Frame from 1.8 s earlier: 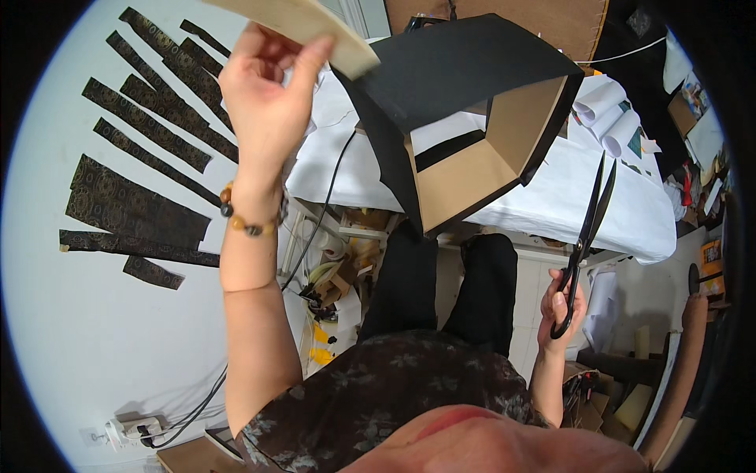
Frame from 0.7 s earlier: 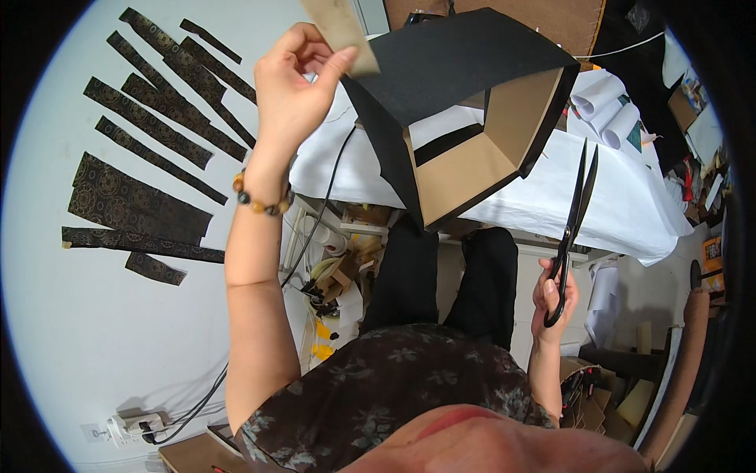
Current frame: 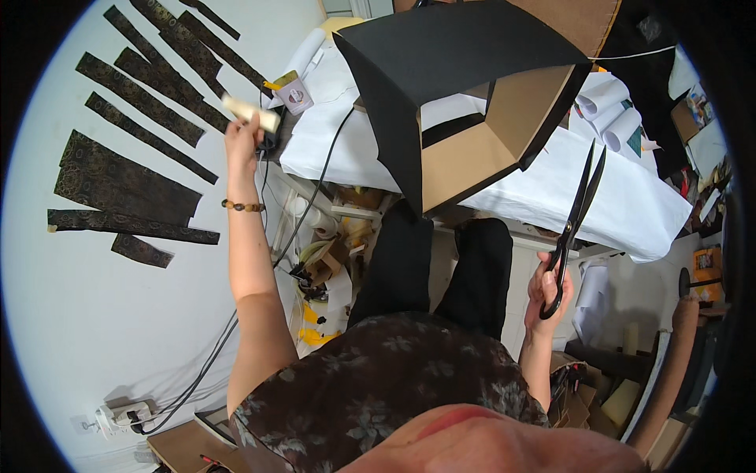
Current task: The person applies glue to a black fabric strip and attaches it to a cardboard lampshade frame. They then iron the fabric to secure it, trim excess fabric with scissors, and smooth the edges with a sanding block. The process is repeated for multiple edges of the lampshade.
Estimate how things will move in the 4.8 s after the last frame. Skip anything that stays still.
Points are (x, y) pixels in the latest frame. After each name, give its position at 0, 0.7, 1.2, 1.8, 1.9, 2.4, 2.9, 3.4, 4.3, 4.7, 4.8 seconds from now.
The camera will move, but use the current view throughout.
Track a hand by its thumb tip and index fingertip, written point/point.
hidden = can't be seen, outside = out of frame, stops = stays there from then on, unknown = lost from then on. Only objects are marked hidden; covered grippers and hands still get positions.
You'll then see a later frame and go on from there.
beige sanding block: (250, 114) (250, 134) (250, 140) stops
large black scissors: (571, 231) (564, 224) (583, 183) (456, 150) (468, 105) (514, 80) (571, 136) (499, 226) (505, 219) stops
black fabric-covered cardboard lampshade frame: (463, 101) (463, 101) (463, 101) (459, 101) (443, 111) (422, 127) (431, 123) (420, 117) (404, 128) stops
left hand: (259, 111)/(256, 114) (247, 142)/(245, 144) (343, 154)/(340, 142) (402, 195)/(410, 195) (378, 188)/(387, 180) (302, 159)/(325, 153) (365, 172)/(360, 145) (376, 126)/(384, 116) (383, 122)/(383, 114) stops
right hand: (548, 275)/(543, 254) (543, 265)/(537, 246) (529, 211)/(546, 204) (413, 163)/(448, 162) (410, 129)/(455, 127) (485, 55)/(513, 68) (542, 172)/(549, 162) (508, 300)/(505, 271) (507, 308)/(513, 268) (507, 311)/(518, 275) (506, 310)/(520, 276)

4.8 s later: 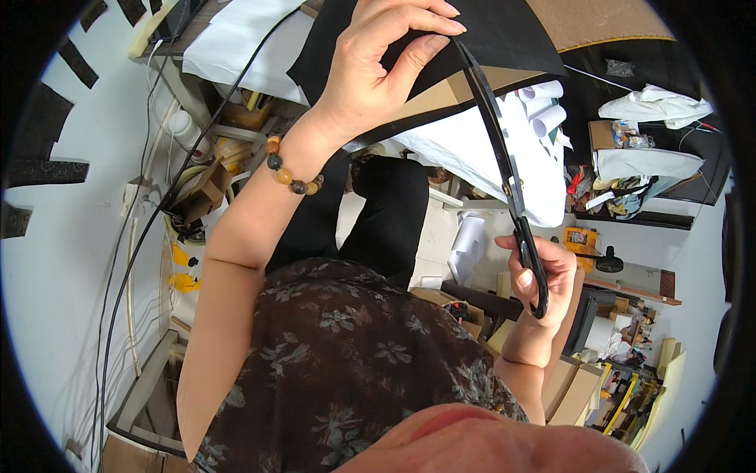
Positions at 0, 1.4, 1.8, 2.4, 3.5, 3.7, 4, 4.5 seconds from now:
large black scissors: (509, 183) (519, 161) (497, 137) (507, 143) (507, 143) (507, 143) (507, 143) (502, 138)
black fabric-covered cardboard lampshade frame: (431, 50) (471, 56) (500, 62) (449, 49) (446, 58) (448, 56) (441, 54) (464, 55)
left hand: (440, 33)/(453, 28) (425, 65)/(445, 16) (414, 59)/(434, 14) (554, 26)/(546, 18) (543, 43)/(543, 44) (543, 42)/(544, 43) (536, 44)/(535, 43) (532, 54)/(539, 61)
right hand: (516, 272)/(503, 236) (501, 184)/(499, 191) (487, 156)/(495, 163) (570, 75)/(527, 52) (545, 52)/(528, 37) (552, 59)/(527, 38) (517, 110)/(510, 106) (489, 155)/(498, 153)

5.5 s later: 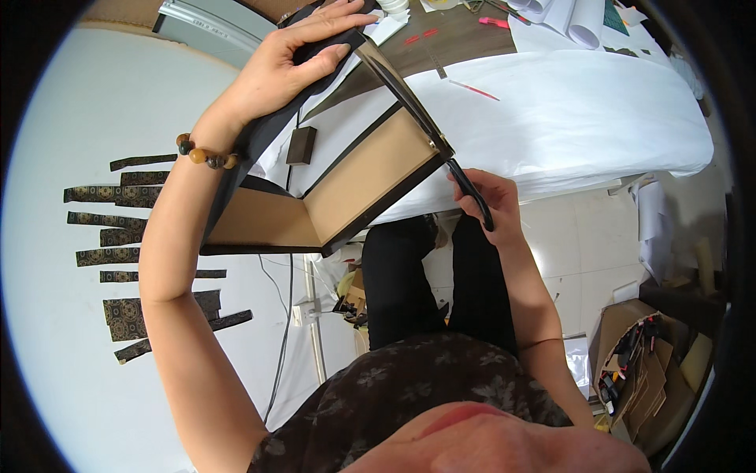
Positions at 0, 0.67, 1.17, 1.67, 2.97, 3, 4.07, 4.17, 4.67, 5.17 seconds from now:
large black scissors: (439, 144) (434, 135) (437, 134) (440, 135) (361, 245) (353, 246) (319, 263) stops
black fabric-covered cardboard lampshade frame: (313, 142) (321, 138) (322, 138) hidden (256, 204) (251, 206) (222, 227) (223, 225) (230, 218) (232, 219)
right hand: (459, 201)/(453, 174) (458, 189)/(451, 163) (464, 192)/(457, 167) (465, 192)/(459, 169) (396, 292)/(385, 268) (389, 294)/(378, 270) (333, 325)/(336, 294) (331, 327)/(335, 297) (330, 328)/(326, 301) (331, 328)/(323, 304)

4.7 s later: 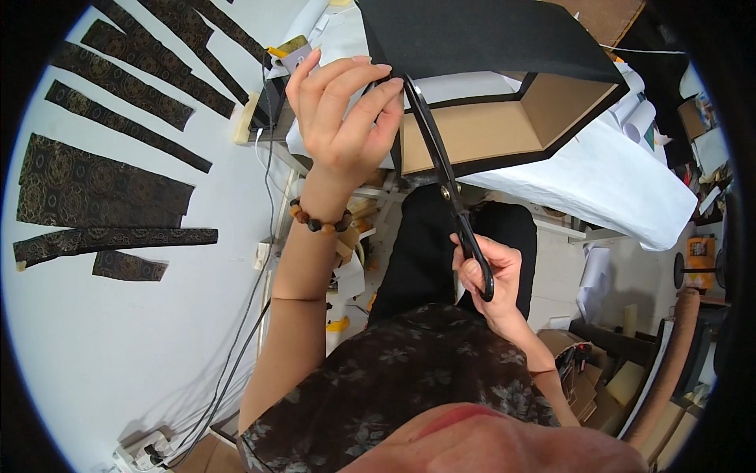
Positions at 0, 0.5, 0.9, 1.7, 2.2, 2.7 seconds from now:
large black scissors: (450, 192) (441, 194) (458, 199) (597, 152) (594, 149) (581, 140)
black fabric-covered cardboard lampshade frame: (487, 80) (490, 82) (492, 84) (505, 86) (500, 80) (480, 73)
left hand: (385, 89)/(397, 85) (387, 90)/(396, 86) (400, 45)/(391, 17) (394, 66)/(425, 29) (392, 32)/(417, 24) (396, 33)/(423, 31)
right hand: (462, 265)/(456, 233) (447, 268)/(445, 236) (460, 270)/(464, 240) (595, 171)/(602, 171) (425, 44)/(421, 34) (406, 68)/(408, 56)

